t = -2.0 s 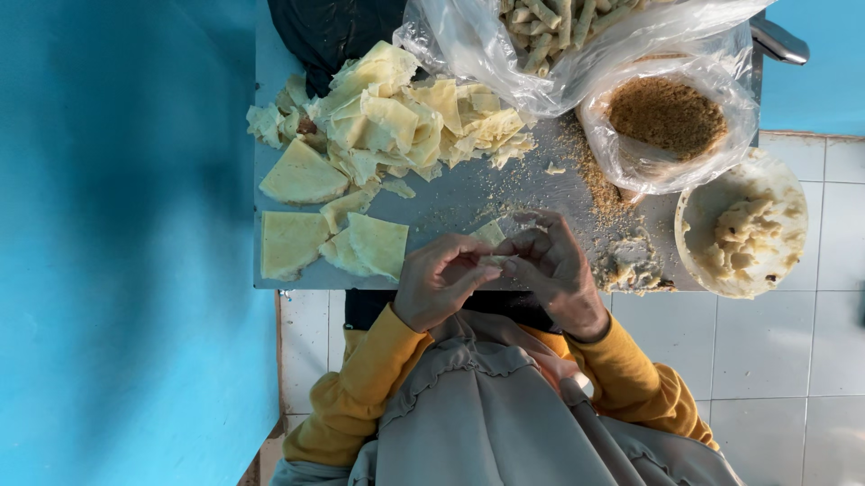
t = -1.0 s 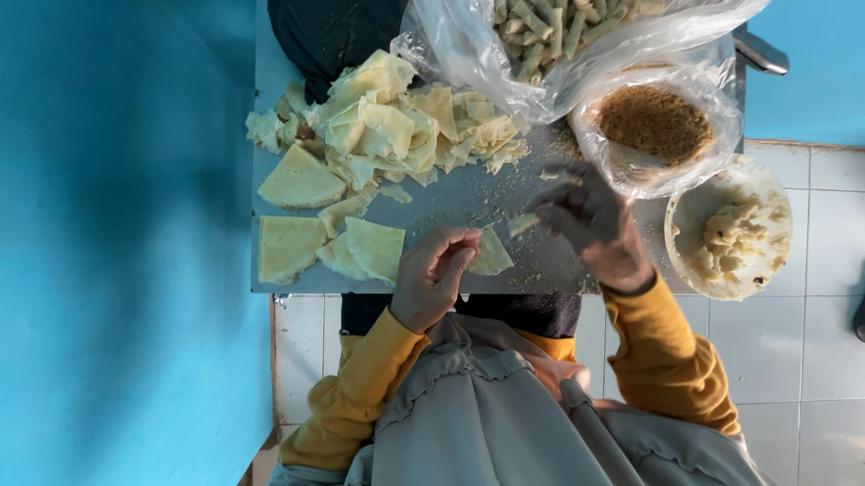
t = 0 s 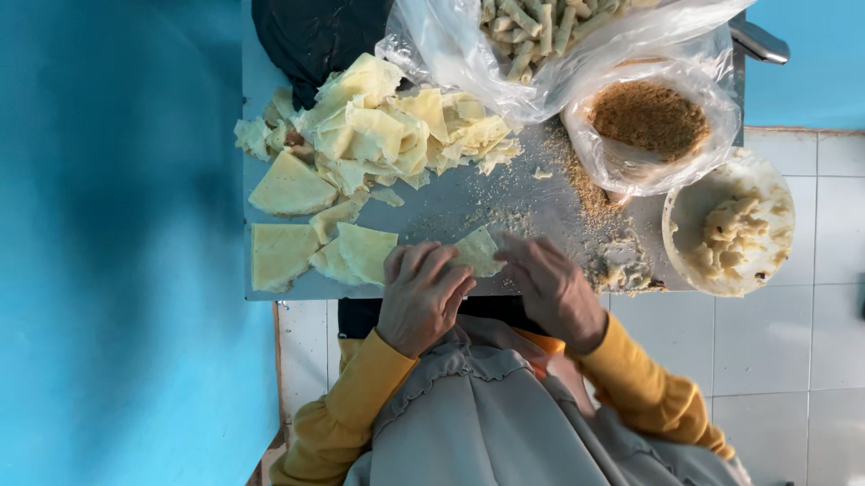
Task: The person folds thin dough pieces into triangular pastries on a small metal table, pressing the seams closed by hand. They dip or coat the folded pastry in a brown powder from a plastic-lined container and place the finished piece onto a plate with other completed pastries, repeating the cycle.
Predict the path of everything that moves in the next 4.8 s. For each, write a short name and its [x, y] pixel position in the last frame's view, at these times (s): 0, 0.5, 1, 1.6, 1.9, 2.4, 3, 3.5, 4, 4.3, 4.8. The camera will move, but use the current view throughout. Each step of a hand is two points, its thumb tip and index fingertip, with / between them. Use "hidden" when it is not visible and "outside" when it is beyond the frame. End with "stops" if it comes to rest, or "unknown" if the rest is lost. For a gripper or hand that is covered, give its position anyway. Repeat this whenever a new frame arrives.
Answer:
thin dough wrapper: [477, 252] [477, 252] [477, 252] [471, 305] [481, 316] [481, 316] [481, 316] [493, 319] [517, 327] [533, 333] [533, 336]
left hand: [473, 286]/[467, 275] [476, 259]/[477, 243] [485, 314]/[489, 292] [452, 351]/[459, 329] [451, 364]/[456, 340] [461, 364]/[466, 344] [457, 382]/[452, 356] [469, 364]/[454, 350] [487, 363]/[474, 362] [514, 381]/[507, 375] [515, 392]/[518, 363]
right hand: [512, 265]/[502, 237] [671, 286]/[640, 247] [678, 300]/[659, 262] [493, 327]/[467, 281] [505, 330]/[498, 297] [693, 176]/[666, 174] [702, 152]/[699, 122] [497, 357]/[494, 349] [588, 359]/[572, 345] [596, 348]/[582, 330] [595, 355]/[584, 341]

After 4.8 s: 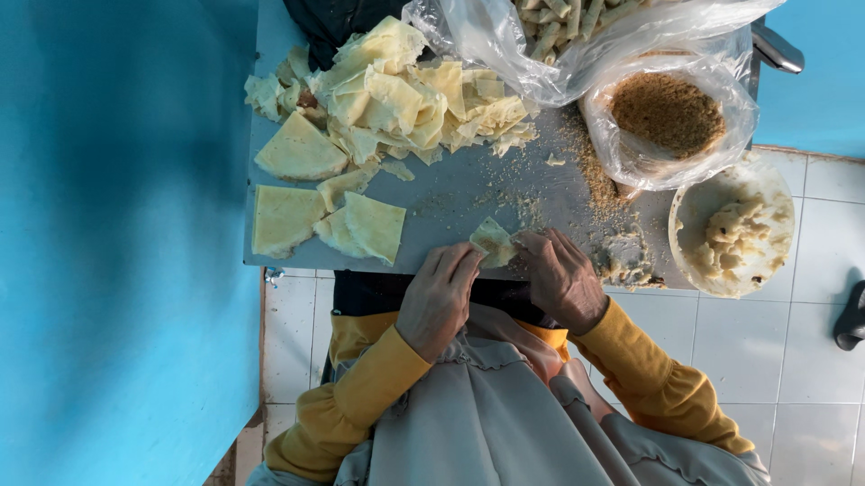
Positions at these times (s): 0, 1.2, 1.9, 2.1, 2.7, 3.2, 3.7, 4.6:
thin dough wrapper: [492, 244] [494, 234] [490, 232] [489, 229] [489, 216] hidden hidden hidden
thin dough wrapper: hidden hidden hidden hidden hidden hidden [378, 225] [505, 222]
left hand: [475, 273]/[478, 250] [481, 248]/[482, 242] [472, 251]/[479, 241] [477, 254]/[479, 242] [465, 222]/[443, 169] [340, 236]/[343, 212] [344, 245]/[345, 222] [497, 242]/[499, 230]
right hand: [533, 255]/[524, 238] [507, 241]/[509, 213] [508, 245]/[507, 202] [503, 248]/[502, 211] [530, 219]/[536, 168] [533, 179]/[532, 132] [398, 248]/[394, 209] [540, 242]/[549, 191]

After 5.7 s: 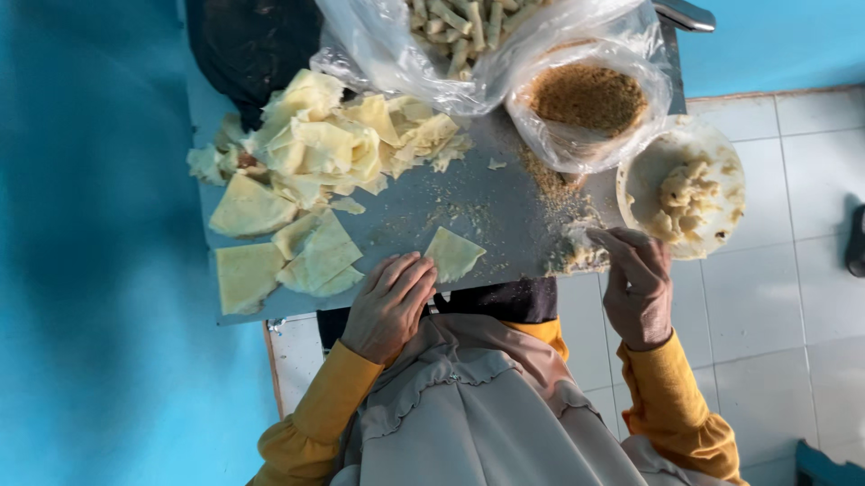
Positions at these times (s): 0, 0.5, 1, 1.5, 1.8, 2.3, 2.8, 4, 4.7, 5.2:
thin dough wrapper: [453, 254] [453, 254] [453, 254] [475, 271] [478, 269] [479, 274] [488, 268] [483, 275] [496, 265] [491, 265]
left hand: [432, 289]/[434, 269] [457, 293]/[461, 276] [460, 304]/[468, 285] [462, 307]/[466, 286] [465, 309]/[469, 288] [468, 309]/[472, 287] [470, 306]/[475, 286] [466, 294]/[454, 282] [482, 288]/[476, 279] [486, 300]/[487, 276]
right hand: [615, 257]/[594, 235] [641, 281]/[605, 256] [620, 259]/[592, 249] [495, 269]/[467, 240] [511, 265]/[496, 249] [502, 273]/[472, 244] [553, 272]/[525, 258] [502, 262]/[504, 248] [544, 271]/[522, 259] [514, 277]/[511, 256]

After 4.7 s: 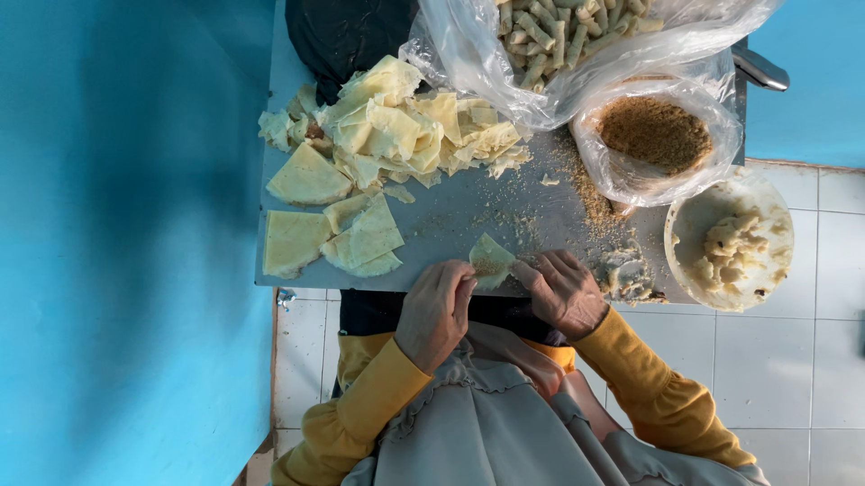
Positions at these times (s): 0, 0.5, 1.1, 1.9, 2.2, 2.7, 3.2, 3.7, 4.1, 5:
thin dough wrapper: [491, 262] [485, 261] [480, 248] [477, 241] [476, 245] [478, 243] [479, 231] hidden hidden hidden
thin dough wrapper: [369, 232] [369, 232] [369, 232] [369, 232] [369, 232] [369, 232] [369, 232] [368, 219] [364, 217] [502, 246]
left hand: [472, 281]/[468, 270] [475, 294]/[480, 270] [469, 270]/[477, 252] [467, 271]/[473, 256] [468, 252]/[467, 248] [467, 271]/[469, 245] [452, 243]/[431, 202] [380, 231]/[370, 230] [375, 244]/[373, 225] [503, 261]/[512, 236]
right hand: [538, 278]/[517, 261] [506, 277]/[506, 253] [492, 259]/[487, 218] [494, 269]/[488, 228] [496, 247]/[491, 193] [499, 264]/[491, 225] [493, 249]/[503, 191] [596, 108]/[587, 55] [405, 233]/[401, 204] [552, 261]/[571, 206]

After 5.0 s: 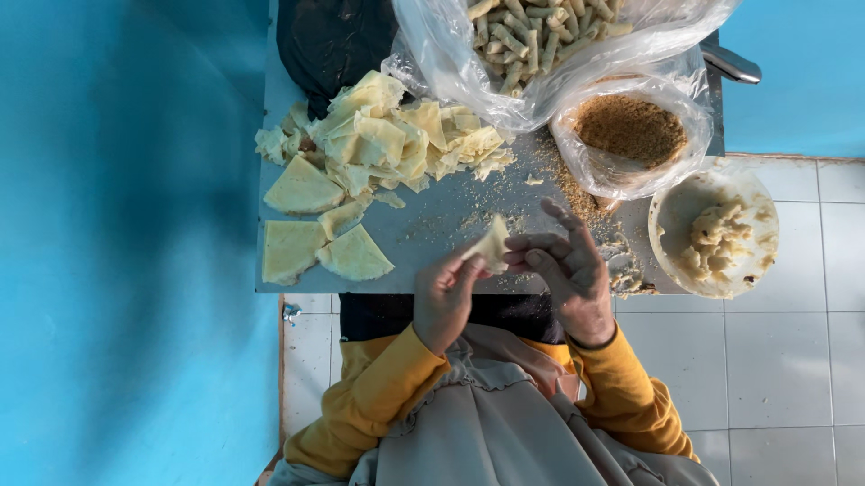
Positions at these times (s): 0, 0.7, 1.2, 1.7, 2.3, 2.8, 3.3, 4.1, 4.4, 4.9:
thin dough wrapper: [489, 246] [485, 255] [486, 258] [466, 255] [483, 259] [483, 259] [482, 265] [492, 256] stops
torn dough scrap: hidden hidden hidden [414, 210] [427, 193] stops
left hand: [489, 258]/[497, 234] [476, 271]/[478, 260] [472, 268]/[475, 264] [423, 236]/[413, 201] [458, 279]/[465, 266] [457, 293]/[474, 276] [457, 300]/[473, 279] [466, 291]/[477, 272] [468, 282]/[470, 265] [470, 271]/[460, 264]
right hand: [536, 257]/[551, 204] [496, 278]/[513, 240] [497, 272]/[512, 228] [489, 265]/[482, 230] [657, 285]/[624, 259] [643, 279]/[631, 262] [507, 266]/[474, 242] [661, 165]/[632, 159] [662, 165]/[657, 136] [516, 252]/[516, 238]

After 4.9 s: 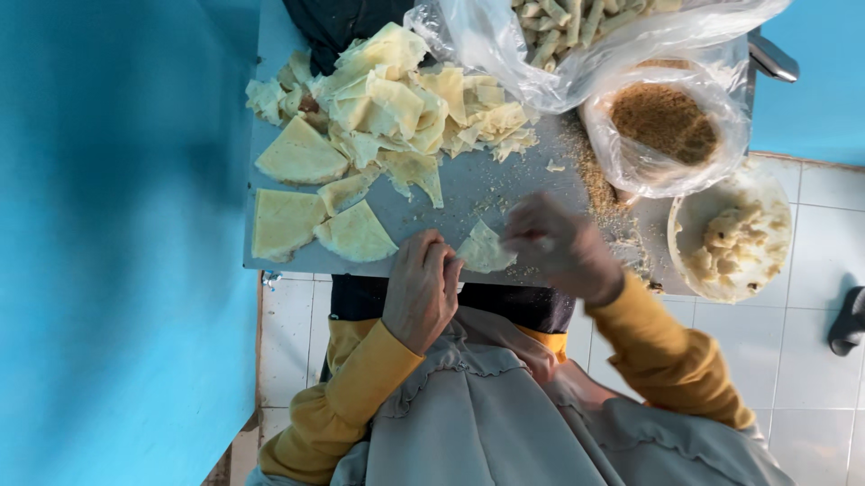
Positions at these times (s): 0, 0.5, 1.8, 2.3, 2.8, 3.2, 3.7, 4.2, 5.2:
thin dough wrapper: [484, 250] [486, 250] [492, 242] [494, 246] [499, 247] [498, 244] [502, 228] hidden hidden
thin dough wrapper: [355, 234] [355, 234] [355, 234] [355, 234] [355, 234] [355, 234] [355, 234] [355, 234] [407, 222]
left hand: [459, 263]/[449, 255] [462, 264]/[453, 261] [478, 277]/[488, 259] [488, 257]/[489, 253] [488, 261]/[488, 252] [485, 281]/[489, 245] [469, 250]/[440, 195] [366, 277]/[364, 265] [371, 272]/[369, 255]
right hand: [511, 246]/[513, 231] [524, 270]/[509, 245] [507, 259]/[508, 212] [510, 257]/[505, 206] [515, 255]/[516, 206] [521, 268]/[511, 235] [527, 243]/[531, 183] [618, 116]/[617, 78] [430, 213]/[422, 160]

